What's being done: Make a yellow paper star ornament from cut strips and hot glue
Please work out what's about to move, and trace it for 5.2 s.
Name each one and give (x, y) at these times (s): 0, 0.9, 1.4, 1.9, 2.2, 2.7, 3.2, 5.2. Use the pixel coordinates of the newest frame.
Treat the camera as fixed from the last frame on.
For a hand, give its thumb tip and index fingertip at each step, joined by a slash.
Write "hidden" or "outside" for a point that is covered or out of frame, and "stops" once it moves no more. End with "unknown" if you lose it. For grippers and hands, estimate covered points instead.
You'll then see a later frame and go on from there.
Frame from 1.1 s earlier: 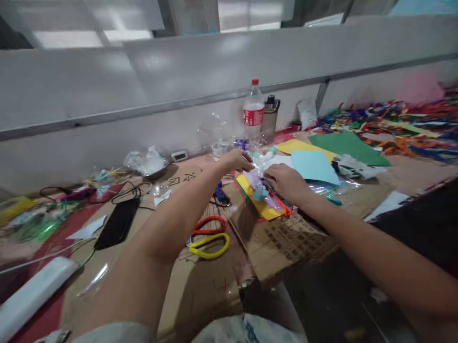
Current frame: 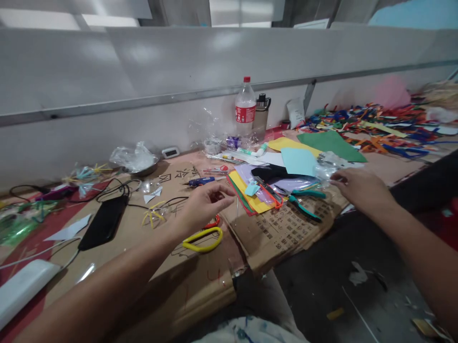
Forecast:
clear plastic piece: (326, 171) (333, 178) (329, 178) (326, 178) (300, 162) (205, 152) (115, 206) (51, 227)
left hand: (235, 199)/(233, 197) (247, 290)/(255, 294) (249, 296)/(252, 295) (248, 295)/(252, 296) (248, 297)/(253, 296) (248, 303)/(253, 295) (243, 297)/(251, 306) unknown
right hand: (331, 181)/(332, 180) (341, 188)/(342, 193) unknown

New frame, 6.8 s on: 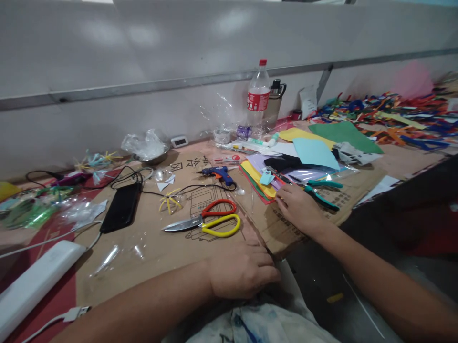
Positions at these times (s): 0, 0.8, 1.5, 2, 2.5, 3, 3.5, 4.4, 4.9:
large yellow paper sheet: (256, 180) (256, 180) (257, 174) (257, 174) (258, 180) (252, 185) (253, 186) (246, 185) (244, 188)
left hand: (270, 283)/(277, 282) (269, 201)/(270, 206) (273, 191)/(277, 194) (272, 192)/(275, 195) (265, 194)/(269, 198) (251, 200)/(253, 204) (252, 195)/(253, 199) (244, 196)/(245, 199) (239, 195)/(240, 196)
right hand: (278, 197)/(276, 201) (282, 191)/(281, 197) (278, 193)/(275, 195) (279, 193)/(275, 194) (280, 192)/(278, 194) (277, 193)/(276, 192) (302, 181)/(298, 171) (286, 185)/(288, 178) (280, 182)/(282, 167)

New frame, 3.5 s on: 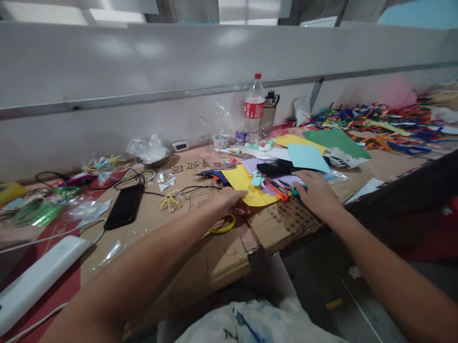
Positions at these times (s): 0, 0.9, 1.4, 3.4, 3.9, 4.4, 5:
large yellow paper sheet: (248, 187) (241, 186) (239, 188) hidden (175, 220) (311, 168) (230, 173)
left hand: (247, 195)/(248, 198) (239, 196)/(240, 198) (234, 195)/(235, 196) unknown
right hand: (292, 182)/(289, 173) (278, 186)/(281, 180) (272, 182)/(275, 169) (276, 183)/(269, 182) (283, 213)/(258, 203) unknown

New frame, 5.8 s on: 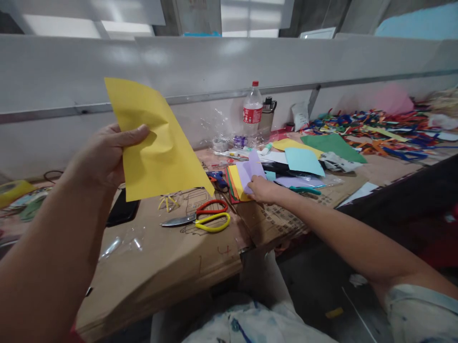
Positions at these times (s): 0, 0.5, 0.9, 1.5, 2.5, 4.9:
large yellow paper sheet: (157, 148) (187, 129) (225, 181) (226, 177) (233, 172) (243, 187)
bunch of lavender and yellow papers: (250, 177) (255, 166) (262, 168) (262, 167) (264, 164) (270, 156)
left hand: (148, 133)/(156, 130) (175, 118)/(182, 112) (203, 172)/(208, 167) (212, 167)/(215, 160) (222, 163)/(220, 155) (275, 183)/(273, 176)
right hand: (248, 196)/(251, 190) (259, 177)/(258, 178) (272, 169)/(272, 174) (273, 170)/(273, 174) (275, 165)/(274, 170) (278, 160)/(275, 163)

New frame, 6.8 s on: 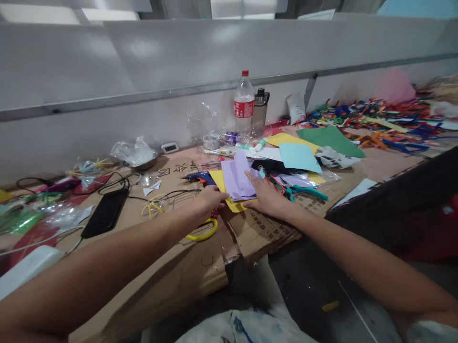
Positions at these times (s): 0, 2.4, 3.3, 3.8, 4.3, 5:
yellow paper sheet with trimmed corner: (288, 140) (280, 136) (289, 99) (280, 81) (192, 184) (151, 208)
right hand: (245, 204)/(246, 171) (281, 138)/(283, 137) (288, 107)/(290, 107) (297, 79)/(289, 75) (198, 128)/(194, 128) (174, 187)/(171, 173)

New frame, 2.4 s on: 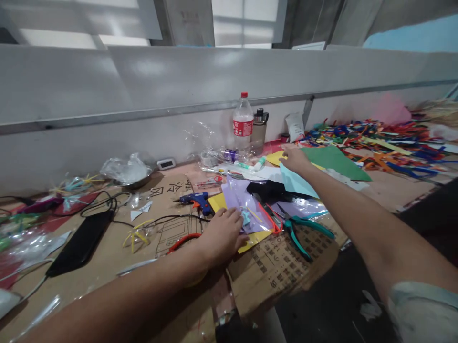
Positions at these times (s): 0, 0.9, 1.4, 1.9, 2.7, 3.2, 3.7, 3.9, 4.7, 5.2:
yellow paper sheet with trimmed corner: (281, 157) (288, 120) (279, 105) (177, 227) (127, 252) (69, 237) (59, 236) (77, 269) (73, 289) (85, 284)
left hand: (248, 239)/(245, 223) (216, 249)/(225, 235) (202, 244)/(205, 234) unknown
right hand: (281, 159)/(283, 157) (287, 128)/(290, 128) (297, 104)/(289, 100) (187, 160)/(183, 160) (157, 223)/(157, 202) (154, 214)/(145, 212) (158, 217)/(152, 220) (142, 233)/(134, 226) (126, 285)/(123, 263) (127, 292)/(117, 252)

